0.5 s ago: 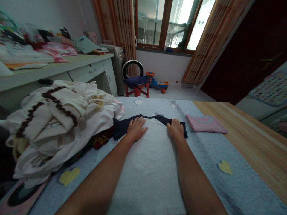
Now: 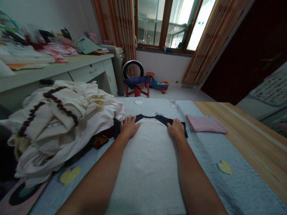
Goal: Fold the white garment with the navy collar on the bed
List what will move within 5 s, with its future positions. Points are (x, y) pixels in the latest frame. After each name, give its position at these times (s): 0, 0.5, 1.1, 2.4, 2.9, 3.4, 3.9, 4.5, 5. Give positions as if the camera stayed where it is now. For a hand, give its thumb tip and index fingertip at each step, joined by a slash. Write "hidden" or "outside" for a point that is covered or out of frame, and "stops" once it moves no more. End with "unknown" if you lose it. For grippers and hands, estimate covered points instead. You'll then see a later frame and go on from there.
left hand: (140, 123)/(135, 117) (134, 121)/(133, 117) (128, 121)/(128, 119) (145, 127)/(146, 121) (145, 126)/(143, 119) (145, 126)/(142, 119) (145, 126)/(143, 119) (148, 127)/(148, 121) (147, 126)/(147, 120)
right hand: (169, 123)/(174, 120) (168, 120)/(168, 116) (162, 124)/(164, 118) (152, 127)/(153, 121) (154, 125)/(156, 119) (156, 124)/(161, 118) (153, 126)/(151, 121) (153, 125)/(153, 119) (151, 123)/(151, 118)

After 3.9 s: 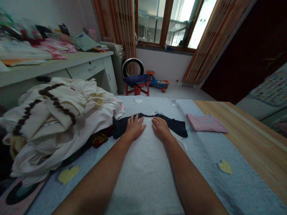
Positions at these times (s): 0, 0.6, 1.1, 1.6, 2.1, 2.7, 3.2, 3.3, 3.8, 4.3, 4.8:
left hand: (145, 125)/(143, 118) (148, 126)/(148, 119) (147, 125)/(147, 118) (145, 122)/(146, 117) (147, 124)/(147, 117) (148, 122)/(148, 118) (149, 122)/(151, 119) (149, 122)/(151, 118) (149, 121)/(150, 116) (150, 122)/(149, 115) (149, 121)/(152, 118)
right hand: (153, 125)/(151, 120) (153, 124)/(153, 118) (151, 122)/(151, 117) (149, 121)/(148, 117) (150, 121)/(151, 115) (151, 120)/(150, 116) (152, 119)/(151, 117) (153, 119)/(151, 118) (153, 120)/(150, 116) (153, 119)/(153, 114) (153, 119)/(151, 116)

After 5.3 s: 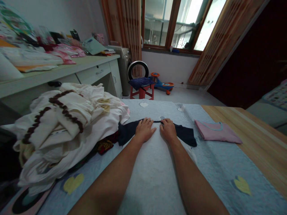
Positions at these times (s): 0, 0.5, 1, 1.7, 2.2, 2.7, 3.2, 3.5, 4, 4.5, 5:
left hand: (156, 128)/(154, 121) (149, 125)/(146, 118) (141, 122)/(140, 119) (140, 118)/(142, 117) (152, 131)/(150, 123) (152, 134)/(148, 124) (152, 134)/(148, 124) unknown
right hand: (161, 125)/(161, 121) (161, 125)/(165, 119) (164, 125)/(163, 123) (164, 126)/(168, 121) (165, 126)/(167, 122) (167, 129)/(168, 122) (184, 130)/(182, 126) (183, 130)/(182, 128) (186, 128)/(187, 128) (184, 126)/(182, 124) (175, 130)/(181, 125)

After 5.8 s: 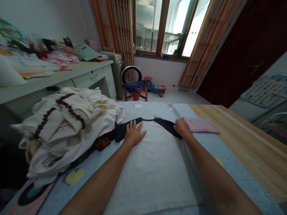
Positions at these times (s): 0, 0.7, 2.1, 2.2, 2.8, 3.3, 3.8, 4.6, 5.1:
right hand: (176, 125)/(176, 124) (178, 123)/(178, 121) (182, 130)/(180, 128) (179, 129)/(177, 127) (167, 132)/(174, 126) (156, 126)/(160, 121) (165, 126)/(170, 123) (151, 130)/(151, 124) (151, 130)/(151, 124)

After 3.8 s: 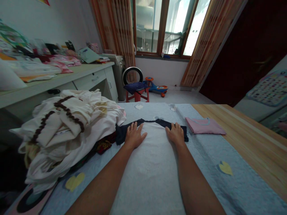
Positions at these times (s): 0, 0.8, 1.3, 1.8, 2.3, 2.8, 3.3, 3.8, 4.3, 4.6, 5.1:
left hand: (146, 133)/(142, 124) (139, 129)/(133, 123) (139, 121)/(137, 123) (139, 120)/(138, 119) (136, 121)/(135, 121) (141, 121)/(138, 121) (139, 121)/(140, 120) (139, 120)/(138, 120) (135, 119)/(136, 119) (146, 127)/(147, 125) (146, 129)/(143, 121)
right hand: (167, 127)/(172, 124) (153, 131)/(153, 126) stops

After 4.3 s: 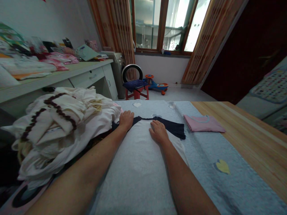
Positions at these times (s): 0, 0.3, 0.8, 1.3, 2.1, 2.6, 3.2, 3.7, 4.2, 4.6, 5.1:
left hand: (132, 116)/(133, 116) (143, 125)/(144, 122) (143, 127)/(140, 119) (137, 126)/(135, 119) (124, 124)/(123, 122) (125, 121)/(125, 121) (125, 122)/(126, 122) (121, 124)/(122, 126) (133, 130)/(134, 126) (137, 130)/(131, 123) (141, 129)/(136, 121)

